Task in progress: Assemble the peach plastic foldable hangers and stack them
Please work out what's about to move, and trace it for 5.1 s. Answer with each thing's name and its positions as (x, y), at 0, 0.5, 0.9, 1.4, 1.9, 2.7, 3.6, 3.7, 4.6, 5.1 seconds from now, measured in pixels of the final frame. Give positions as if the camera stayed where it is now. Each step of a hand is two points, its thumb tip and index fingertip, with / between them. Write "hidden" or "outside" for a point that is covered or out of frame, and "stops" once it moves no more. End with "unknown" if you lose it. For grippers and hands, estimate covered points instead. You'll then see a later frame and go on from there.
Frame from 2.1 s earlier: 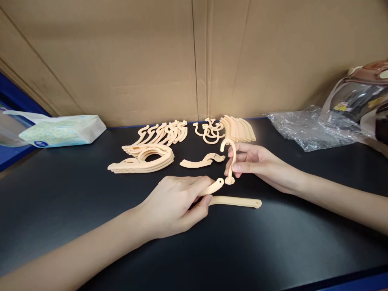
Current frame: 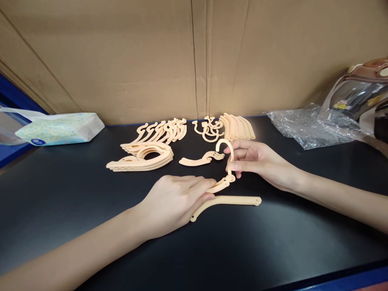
peach plastic hanger hook: (232, 151) (233, 151) (234, 153) (234, 145) (228, 160) (232, 149) stops
long curved peach hanger arm: (213, 189) (212, 189) (211, 185) (209, 182) (210, 181) (210, 184) stops
left hand: (213, 194)/(212, 191) (213, 192)/(211, 190) (210, 187)/(211, 183) (207, 187)/(208, 185) (209, 186)/(211, 180) (209, 188)/(210, 184) (212, 190)/(211, 182) (212, 190)/(211, 183) (208, 186)/(204, 190) (210, 187)/(207, 189)
right hand: (226, 167)/(226, 157) (226, 167)/(227, 148) (225, 172)/(225, 152) (228, 156)/(229, 140) (223, 173)/(222, 158) (225, 163)/(227, 153) (226, 164)/(228, 153) (226, 164)/(228, 152) (226, 159)/(225, 143) (226, 161)/(223, 147)

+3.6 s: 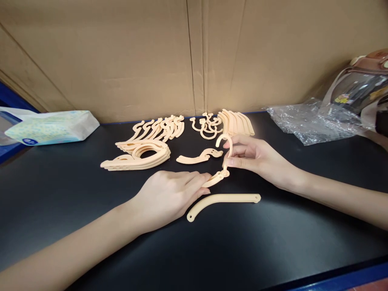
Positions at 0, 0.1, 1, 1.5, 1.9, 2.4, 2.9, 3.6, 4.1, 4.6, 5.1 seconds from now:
left hand: (209, 189)/(209, 180) (209, 189)/(209, 181) (205, 185)/(201, 189) (207, 186)/(205, 188) (208, 188)/(207, 188) (210, 188)/(206, 186) (210, 188)/(208, 187) (211, 190)/(206, 186) (213, 191)/(214, 177) (211, 189)/(212, 180) (205, 184)/(211, 174)
right hand: (223, 162)/(226, 150) (223, 161)/(226, 149) (224, 157)/(222, 140) (223, 159)/(221, 143) (222, 161)/(220, 145) (223, 161)/(222, 142) (225, 159)/(222, 145) (224, 161)/(224, 142) (225, 160)/(224, 139) (223, 161)/(223, 144) (221, 163)/(224, 145)

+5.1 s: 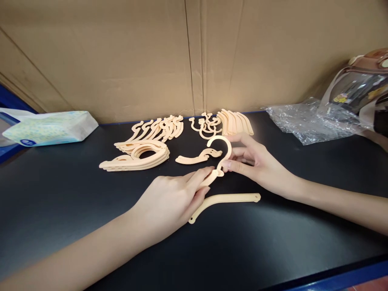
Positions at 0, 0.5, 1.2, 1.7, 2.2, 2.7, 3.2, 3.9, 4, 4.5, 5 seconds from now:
peach plastic hanger hook: (229, 148) (202, 151) (203, 153) (205, 155) (207, 156) (208, 158) (210, 160) (211, 157) (212, 157) (213, 158) (214, 161)
long curved peach hanger arm: (205, 184) (172, 198) (168, 204) (166, 205) (165, 206) (166, 209) (169, 210) (171, 208) stops
long curved peach hanger arm: (223, 198) (223, 198) (230, 183) (227, 183) (226, 183) (225, 184) (221, 193) stops
left hand: (203, 185)/(210, 174) (196, 170)/(199, 184) (200, 172)/(203, 183) (203, 179)/(208, 186) (203, 178)/(210, 184) (206, 184)/(210, 190) (205, 188)/(211, 190) (205, 180)/(213, 182) (205, 180)/(213, 182) (205, 181)/(213, 182) (202, 184)/(213, 188)
right hand: (220, 163)/(223, 145) (220, 219)/(215, 194) (226, 185)/(228, 188) (220, 189)/(224, 183) (220, 186)/(225, 181) (220, 187)/(225, 182) (220, 196)/(230, 191) (221, 199)/(230, 191) stops

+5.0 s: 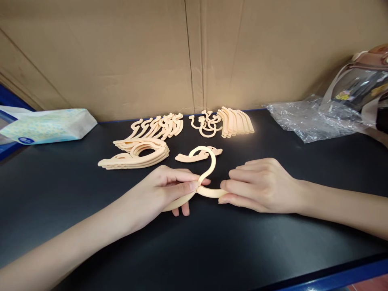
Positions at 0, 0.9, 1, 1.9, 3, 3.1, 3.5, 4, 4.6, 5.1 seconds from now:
peach plastic hanger hook: (213, 158) (221, 167) (223, 168) (220, 161) (233, 146) (231, 147) (228, 150) (225, 153) (227, 141) (231, 144)
long curved peach hanger arm: (172, 205) (139, 188) (140, 185) (201, 208) (230, 176) (231, 179) (234, 184) (231, 183) (224, 183) (225, 176)
long curved peach hanger arm: (222, 193) (229, 177) (230, 175) (227, 166) (234, 143) (234, 143) (231, 148) (229, 148) (230, 139) (236, 140)
notched peach hanger end piece: (199, 157) (199, 157) (199, 157) (199, 157) (200, 155) (198, 157) (195, 161) (195, 161) (194, 160) (197, 178)
left hand: (202, 182)/(212, 186) (207, 200)/(189, 206) (207, 202)/(188, 207) (214, 215)/(205, 205) (205, 192)/(203, 164) (203, 190)/(200, 164) (189, 175)/(192, 169) (180, 174)/(186, 171) (173, 170)/(194, 158) (189, 173)/(190, 165)
right hand: (221, 198)/(229, 190) (216, 195)/(224, 168) (216, 196)/(223, 164) (223, 190)/(223, 177) (242, 147)/(228, 141) (241, 147)/(228, 141) (235, 149)/(225, 149) (226, 185)/(229, 172) (227, 182)/(227, 183) (225, 182)/(225, 175)

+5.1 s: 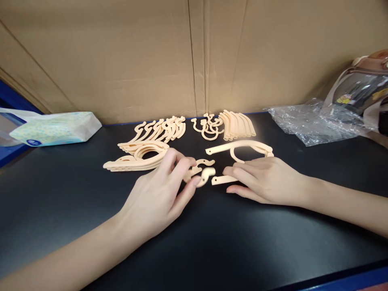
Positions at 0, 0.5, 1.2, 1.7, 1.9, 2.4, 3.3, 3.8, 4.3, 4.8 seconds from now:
peach plastic hanger hook: (234, 147) (233, 145) (230, 146) (229, 151) (228, 152) (228, 156) stops
long curved peach hanger arm: (229, 179) (229, 179) (224, 186) (222, 189) (222, 188) (222, 189) stops
long curved peach hanger arm: (239, 144) (238, 142) (235, 142) (233, 147) (233, 148) stops
notched peach hanger end piece: (202, 181) (197, 188) (206, 187) (204, 192) (203, 192) (204, 194) (200, 197) stops
left hand: (194, 176)/(194, 168) (205, 189)/(192, 183) (201, 191)/(200, 197) (215, 197)/(193, 198) (213, 196)/(193, 199) (209, 192)/(191, 199) (206, 191)/(192, 198) (205, 192)/(190, 200) (205, 193)/(190, 203) (204, 196)/(206, 198)
right hand: (228, 185)/(228, 178) (228, 183)/(228, 177) (226, 188)/(220, 179) (226, 193)/(226, 187) (225, 193)/(227, 187) (226, 194)/(229, 191) (226, 193)/(226, 188) (226, 194)/(225, 189) (226, 193)/(225, 189) (226, 199)/(217, 187)

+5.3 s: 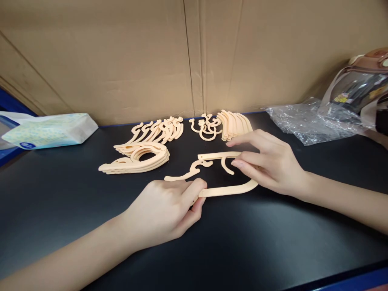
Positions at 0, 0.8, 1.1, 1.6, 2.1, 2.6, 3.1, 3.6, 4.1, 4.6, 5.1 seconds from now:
peach plastic hanger hook: (224, 158) (223, 151) (224, 148) (225, 144) (225, 144) (220, 151) (217, 158) (215, 169) (214, 179) (216, 198) (212, 207)
long curved peach hanger arm: (228, 191) (227, 189) (222, 182) (221, 186) (224, 194) (222, 199) (220, 197) (218, 190) (201, 203) (198, 222) (190, 201)
long curved peach hanger arm: (229, 154) (225, 148) (225, 143) (229, 140) (229, 141) (225, 147) (222, 155) (220, 164) (226, 186) (228, 214) (214, 223)
notched peach hanger end piece: (195, 199) (199, 156) (201, 156) (206, 164) (216, 179) (221, 190) (214, 182) (207, 175) (205, 175) (206, 192) (206, 195)
notched peach hanger end piece: (191, 172) (191, 172) (191, 172) (191, 172) (191, 172) (191, 172) (191, 172) (191, 172) (191, 172) (191, 172) (198, 168)
left hand: (199, 195)/(201, 196) (194, 191)/(207, 189) (178, 175)/(201, 174) (195, 191)/(201, 187) (205, 201)/(211, 190) (202, 206)/(213, 201) (200, 200)/(217, 195) (196, 181)/(196, 187) (193, 183)/(186, 191) (207, 203)/(193, 191) (197, 199)/(202, 193)
right hand: (235, 162)/(234, 166) (240, 155)/(225, 157) (240, 153)/(225, 153) (240, 152)/(226, 149) (236, 153)/(225, 150) (233, 158)/(222, 155) (233, 164)/(222, 164) (232, 172)/(221, 174) (232, 215)/(217, 190) (230, 249)/(221, 208) (234, 169)/(211, 169)

